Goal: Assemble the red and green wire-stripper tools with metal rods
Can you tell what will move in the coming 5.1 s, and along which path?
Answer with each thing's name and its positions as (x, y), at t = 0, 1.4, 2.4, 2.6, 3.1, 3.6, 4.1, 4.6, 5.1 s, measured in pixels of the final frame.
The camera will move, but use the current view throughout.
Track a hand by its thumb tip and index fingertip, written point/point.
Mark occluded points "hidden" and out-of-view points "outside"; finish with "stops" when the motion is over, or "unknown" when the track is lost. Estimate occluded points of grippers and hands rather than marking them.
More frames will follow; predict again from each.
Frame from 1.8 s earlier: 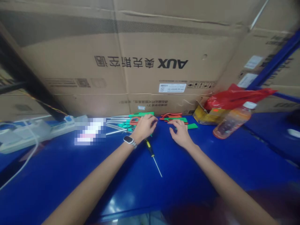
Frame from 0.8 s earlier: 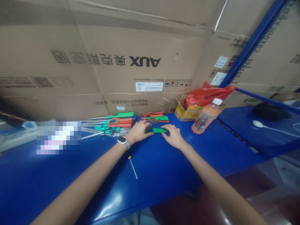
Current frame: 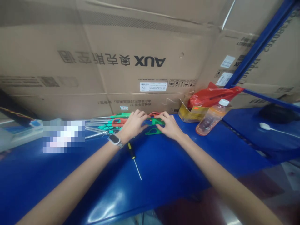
green plastic handle shell: (155, 122) (80, 164) stops
silver metal rod: (96, 135) hidden (95, 138) (98, 139) (95, 141) (94, 143) (95, 144) (94, 145) (90, 145)
small translucent mechanism with wires: hidden (127, 132) (119, 138) (121, 142) stops
left hand: (148, 125)/(150, 119) (100, 130)/(106, 127) (95, 139)/(99, 137) (98, 141)/(100, 139) (96, 143)/(99, 142) (99, 146)/(103, 143) (102, 144)/(107, 141) stops
right hand: (157, 125)/(154, 119) (124, 134)/(123, 130) (115, 142)/(115, 138) (115, 146)/(117, 142) (112, 148)/(113, 138) (112, 147)/(114, 145) (110, 145)/(115, 147) stops

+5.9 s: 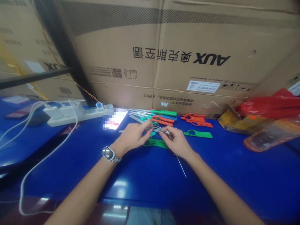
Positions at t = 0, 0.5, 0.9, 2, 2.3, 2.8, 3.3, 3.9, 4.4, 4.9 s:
green plastic handle shell: (156, 143) (156, 143) (156, 143) (156, 143) (156, 143) (149, 139) stops
silver metal rod: (134, 131) (133, 131) (134, 131) (136, 133) (131, 133) (129, 131) (128, 132) (126, 133) (126, 132) (134, 133)
small translucent mechanism with wires: (167, 133) (167, 133) (166, 135) (160, 140) (160, 140) (160, 139) (160, 139) (160, 138) (160, 138) (160, 141)
left hand: (152, 130)/(151, 130) (151, 132)/(150, 131) (146, 135)/(145, 135) (144, 137)/(144, 140) (145, 138)/(146, 138) (151, 140)/(151, 136) (153, 138)/(152, 140) (153, 135)/(153, 137) (153, 136)/(153, 137) (147, 136)/(146, 132)
right hand: (160, 133)/(161, 136) (159, 134)/(161, 136) (159, 137)/(159, 135) (153, 144)/(156, 144) (155, 142)/(155, 144) (156, 141)/(155, 143) (157, 143)/(156, 141) (157, 140)/(157, 142) (156, 140)/(155, 141) (158, 142)/(158, 146)

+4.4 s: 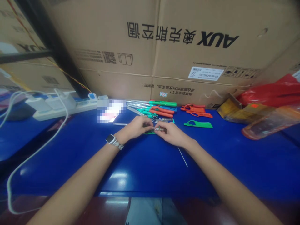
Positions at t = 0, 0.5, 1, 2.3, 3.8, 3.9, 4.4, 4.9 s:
green plastic handle shell: (151, 132) (150, 131) (152, 130) (155, 130) (158, 133) (158, 133) (159, 134) (156, 134)
silver metal rod: (123, 124) (132, 125) (127, 125) (123, 125) (120, 125) stops
small black plastic piece: hidden hidden hidden hidden hidden hidden (156, 116) (157, 129)
left hand: (153, 128)/(152, 129) (146, 128)/(145, 124) (152, 138)/(150, 137) (150, 133)/(151, 132) (147, 134)/(151, 134) (148, 135)/(152, 134) (151, 134)/(153, 134) (150, 137)/(151, 134)
right hand: (156, 132)/(155, 132) (157, 133)/(157, 137) (158, 133)/(157, 134) (159, 129)/(157, 129) (156, 121)/(152, 123) (156, 121)/(151, 122) (155, 122)/(154, 122) (159, 134)/(157, 133)

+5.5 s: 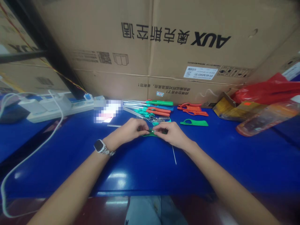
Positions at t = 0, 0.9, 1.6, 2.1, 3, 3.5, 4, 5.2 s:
left hand: (149, 133)/(148, 132) (148, 133)/(148, 135) (145, 130)/(149, 132) (144, 130)/(149, 132) (152, 137)/(150, 136) (151, 137)/(148, 139) (151, 137)/(149, 138) (149, 133)/(151, 129)
right hand: (154, 133)/(152, 131) (154, 134)/(153, 134) (155, 132)/(151, 133) (154, 132)/(151, 134) (157, 125)/(154, 125) (156, 127)/(154, 128) (156, 131)/(154, 129) (157, 133)/(150, 127)

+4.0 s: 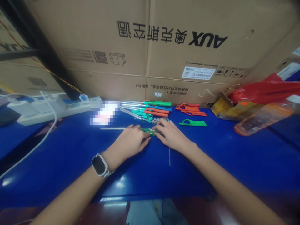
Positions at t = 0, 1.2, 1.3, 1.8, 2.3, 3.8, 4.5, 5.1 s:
green plastic handle shell: (150, 132) (150, 132) (150, 132) (150, 133) (151, 132) (158, 132) stops
left hand: (150, 138)/(147, 139) (147, 134)/(149, 130) (147, 134)/(148, 131) (147, 134)/(148, 131) (146, 134)/(145, 136) (123, 132)/(129, 129) (121, 132)/(129, 131) (124, 133)/(131, 132)
right hand: (155, 133)/(152, 130) (155, 134)/(148, 128) (155, 134)/(149, 128) (155, 134)/(148, 128) (155, 134)/(149, 128) (132, 132)/(130, 132) (133, 132)/(128, 131) (133, 135)/(127, 134)

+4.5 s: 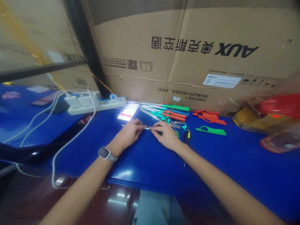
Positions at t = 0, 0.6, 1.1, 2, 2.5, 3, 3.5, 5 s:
green plastic handle shell: (212, 131) (212, 131) (212, 131) (213, 129) (214, 129) (173, 128) (163, 127) (161, 130)
green plastic handle shell: (175, 134) (175, 134) (159, 131) (165, 132) (165, 132) (165, 132) (165, 132) (161, 133)
silver metal rod: (137, 128) (135, 128) (136, 128) (125, 126) (125, 126) (125, 126) (125, 126) (125, 128)
left hand: (142, 129)/(148, 129) (145, 130)/(150, 130) (144, 131)/(151, 126) (201, 131)/(202, 128) (203, 127)/(204, 127) (164, 128)/(167, 124) (156, 127)/(160, 123) (153, 133)/(154, 129)
right hand: (152, 131)/(148, 129) (152, 133)/(146, 131) (157, 128)/(154, 124) (217, 135)/(212, 127) (214, 134)/(207, 128) (171, 134)/(168, 125) (167, 122)/(165, 125) (163, 135)/(162, 131)

